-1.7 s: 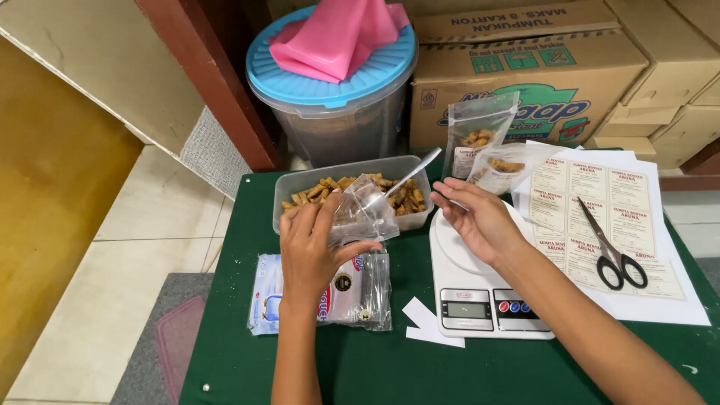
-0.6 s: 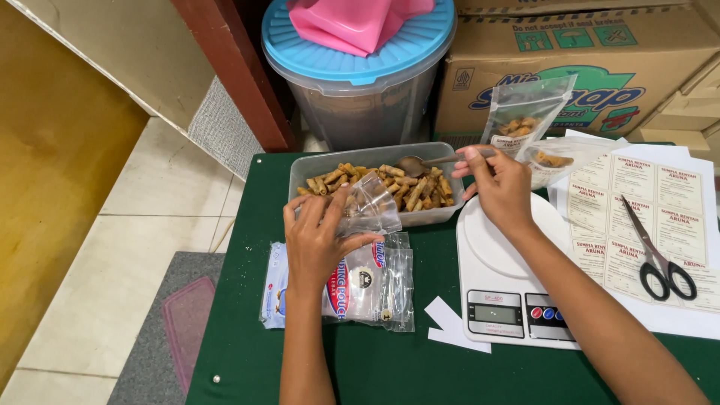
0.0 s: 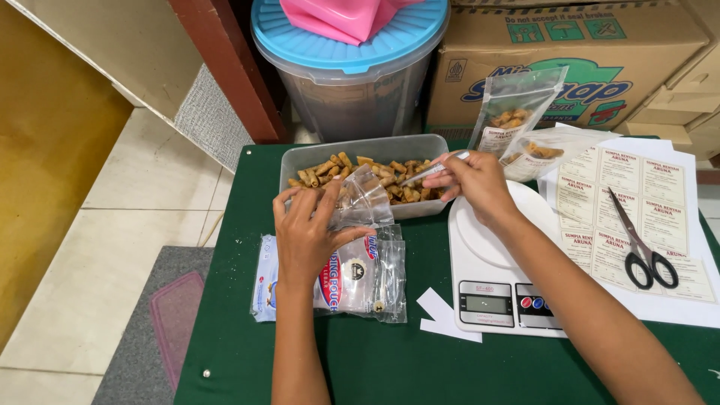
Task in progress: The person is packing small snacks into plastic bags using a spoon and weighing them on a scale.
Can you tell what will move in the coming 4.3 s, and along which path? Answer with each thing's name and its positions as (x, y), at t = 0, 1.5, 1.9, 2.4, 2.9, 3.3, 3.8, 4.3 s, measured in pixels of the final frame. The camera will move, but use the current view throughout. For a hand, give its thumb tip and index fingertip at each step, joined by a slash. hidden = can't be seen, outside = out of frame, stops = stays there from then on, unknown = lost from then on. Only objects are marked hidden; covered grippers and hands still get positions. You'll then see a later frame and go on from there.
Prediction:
metal spoon: (421, 174) (408, 150) (448, 135) (427, 172) (420, 180) (425, 172) (437, 152) (397, 161)
clear unlabeled zip pouch: (354, 202) (336, 194) (336, 189) (335, 190) (337, 190) (336, 190) (335, 191) (344, 194)
left hand: (373, 227)/(341, 181) (358, 219)/(313, 179) (357, 214)/(312, 176) (357, 214)/(312, 178) (358, 214)/(310, 178) (359, 213)/(312, 176) (358, 216)/(312, 178) (372, 218)/(326, 179)
right hand: (447, 161)/(433, 166) (445, 127)/(431, 134) (493, 119)/(476, 124) (453, 149)/(441, 163) (449, 159)/(435, 170) (460, 153)/(446, 162) (479, 127)/(460, 137) (420, 131)/(409, 146)

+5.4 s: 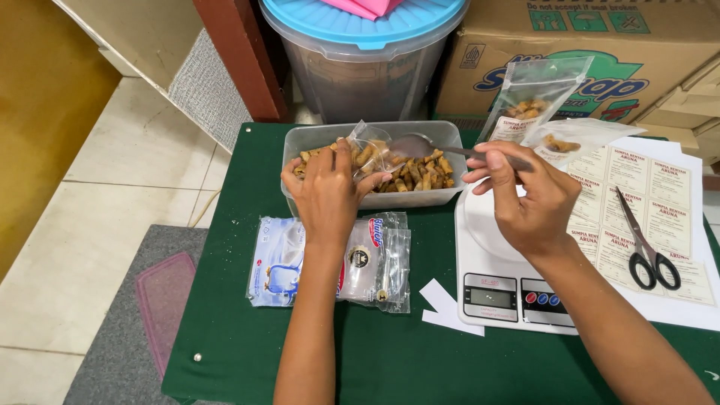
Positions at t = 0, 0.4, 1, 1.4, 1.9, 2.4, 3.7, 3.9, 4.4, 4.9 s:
metal spoon: (459, 151) (473, 143) (454, 133) (441, 161) (439, 147) (436, 134) (413, 162) (423, 158) (455, 133) (441, 139)
left hand: (387, 176)/(342, 144) (385, 176)/(334, 140) (376, 180)/(327, 139) (379, 181)/(329, 141) (380, 183)/(330, 142) (381, 184)/(332, 142) (379, 183)/(330, 142) (377, 186)/(330, 141) (375, 189)/(329, 141) (385, 194)/(338, 145)
right hand: (495, 152)/(481, 152) (511, 136)/(495, 141) (487, 133)/(469, 135) (453, 164)/(443, 158) (469, 134)/(451, 140) (459, 124)/(443, 128) (441, 147)/(425, 153) (454, 146)/(438, 151) (499, 123)/(478, 128) (475, 112)/(455, 127)

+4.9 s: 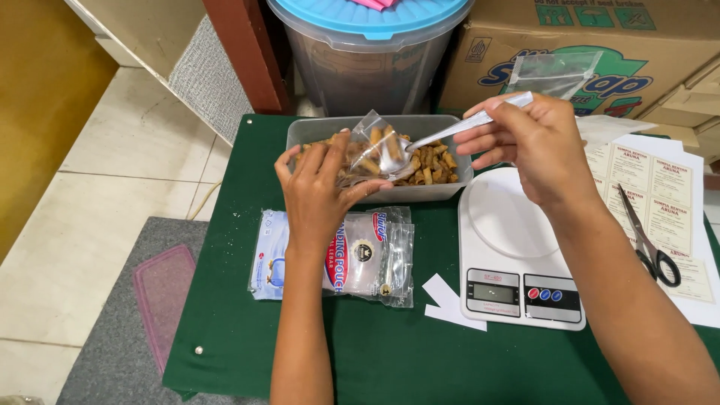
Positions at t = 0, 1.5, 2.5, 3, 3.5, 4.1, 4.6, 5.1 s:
metal spoon: (451, 132) (422, 139) (420, 151) (429, 141) (440, 145) (437, 150) (464, 109) (496, 99)
clear unlabeled zip pouch: (367, 152) (372, 150) (395, 167) (396, 148) (400, 151) (400, 160) (389, 146) (380, 145)
left hand: (394, 187)/(347, 136) (302, 140)/(284, 140) (369, 183)/(360, 145) (359, 156)/(323, 139) (336, 156)/(323, 147) (363, 173)/(357, 157) (338, 166)/(356, 146) (326, 167)/(340, 131)
right hand: (487, 105)/(466, 119) (480, 106)/(453, 122) (454, 120)/(447, 124) (489, 113)/(474, 123) (494, 121)/(477, 128) (494, 127)/(476, 135) (516, 80)/(492, 89) (567, 79)/(550, 109)

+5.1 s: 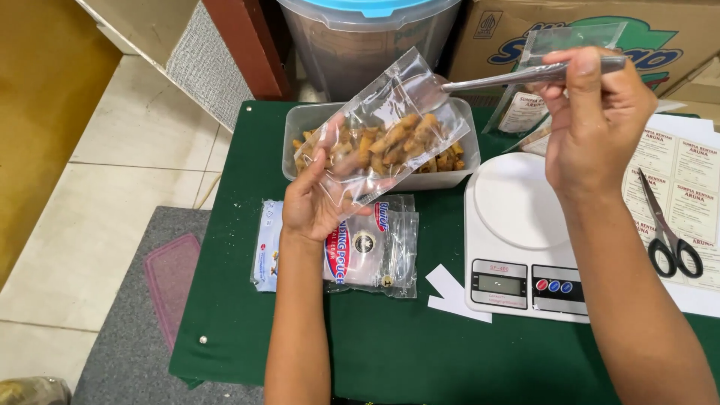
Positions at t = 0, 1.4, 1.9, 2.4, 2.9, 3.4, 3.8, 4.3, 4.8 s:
metal spoon: (504, 79) (437, 121) (436, 130) (483, 139) (480, 141) (478, 142) (492, 135) (436, 123) (429, 124)
clear unlabeled zip pouch: (380, 132) (384, 139) (394, 139) (435, 145) (436, 147) (433, 147) (450, 141) (397, 133) (354, 146)
labeled pouch of snacks: (538, 138) (538, 138) (538, 138) (570, 162) (607, 125) (612, 101) (612, 100) (630, 87) (630, 87)
left hand: (323, 156)/(338, 118) (336, 167)/(343, 129) (345, 163)/(357, 130) (390, 166)/(402, 132) (392, 171)/(400, 140) (390, 170)/(396, 142) (400, 159)/(410, 137) (346, 158)/(357, 137) (304, 166)/(322, 147)
right hand: (585, 55)/(565, 89) (516, 100)/(495, 102) (628, 140)/(624, 136) (627, 190)/(625, 145) (641, 126)/(629, 119) (637, 107)/(630, 105) (631, 123)/(648, 100) (563, 142)/(572, 118) (495, 108)/(479, 103)

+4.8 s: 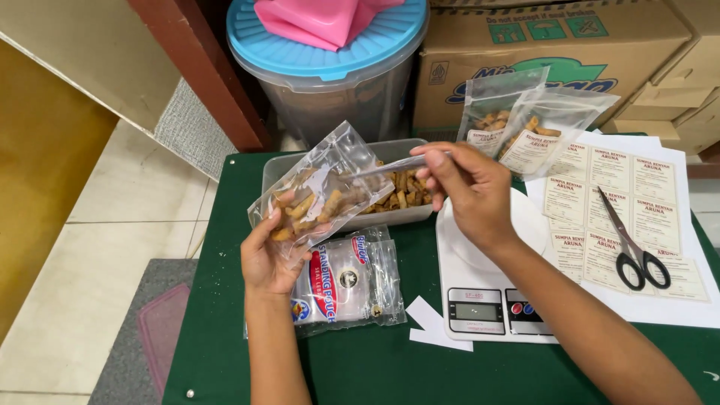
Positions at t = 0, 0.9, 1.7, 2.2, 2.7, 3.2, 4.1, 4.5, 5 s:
metal spoon: (377, 170) (442, 175) (426, 177) (442, 147) (431, 146) (434, 139) (380, 173) (384, 169) (415, 159)
clear unlabeled zip pouch: (322, 191) (321, 189) (322, 187) (312, 200) (318, 203) (312, 201) (324, 207) (348, 202) (344, 197)
left hand: (277, 213)/(292, 195) (278, 214)/(290, 198) (278, 211)/(291, 197) (276, 215)/(289, 206) (279, 216)/(297, 205) (273, 215)/(285, 207) (290, 210)/(312, 209) (376, 256)/(303, 172) (356, 228)/(317, 177)
right hand: (431, 153)/(418, 149) (471, 146)/(465, 160) (477, 154)/(463, 160) (503, 121)/(485, 125) (481, 114)/(464, 123) (495, 105)/(477, 113) (406, 138)/(382, 151) (396, 143)/(384, 158) (421, 146)/(421, 150)

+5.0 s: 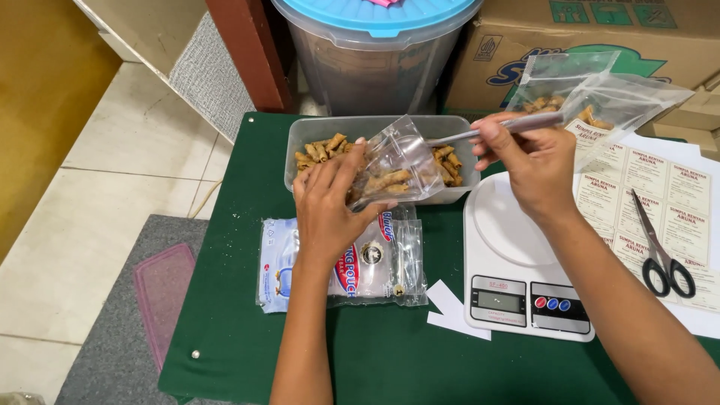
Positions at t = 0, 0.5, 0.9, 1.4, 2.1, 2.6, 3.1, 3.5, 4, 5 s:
metal spoon: (471, 135) (494, 137) (474, 150) (459, 165) (485, 139) (487, 125) (459, 133) (435, 127) (482, 112) (500, 119)
clear unlabeled zip pouch: (386, 168) (371, 159) (370, 158) (374, 160) (374, 163) (374, 166) (378, 172) (385, 163) (381, 161) (380, 160)
left hand: (392, 203)/(362, 143) (379, 192)/(348, 146) (375, 197)/(346, 142) (378, 199)/(351, 144) (383, 197)/(352, 148) (383, 202)/(354, 151) (390, 207)/(366, 156) (395, 197)/(371, 146) (393, 199)/(367, 144) (376, 182)/(364, 158)
right hand: (483, 121)/(479, 126) (510, 118)/(506, 138) (496, 121)/(485, 133) (501, 137)/(482, 151) (537, 107)/(525, 126) (541, 88)/(522, 107) (505, 86)/(490, 111) (480, 81)/(472, 102) (540, 70)/(518, 87) (566, 87)/(552, 108)

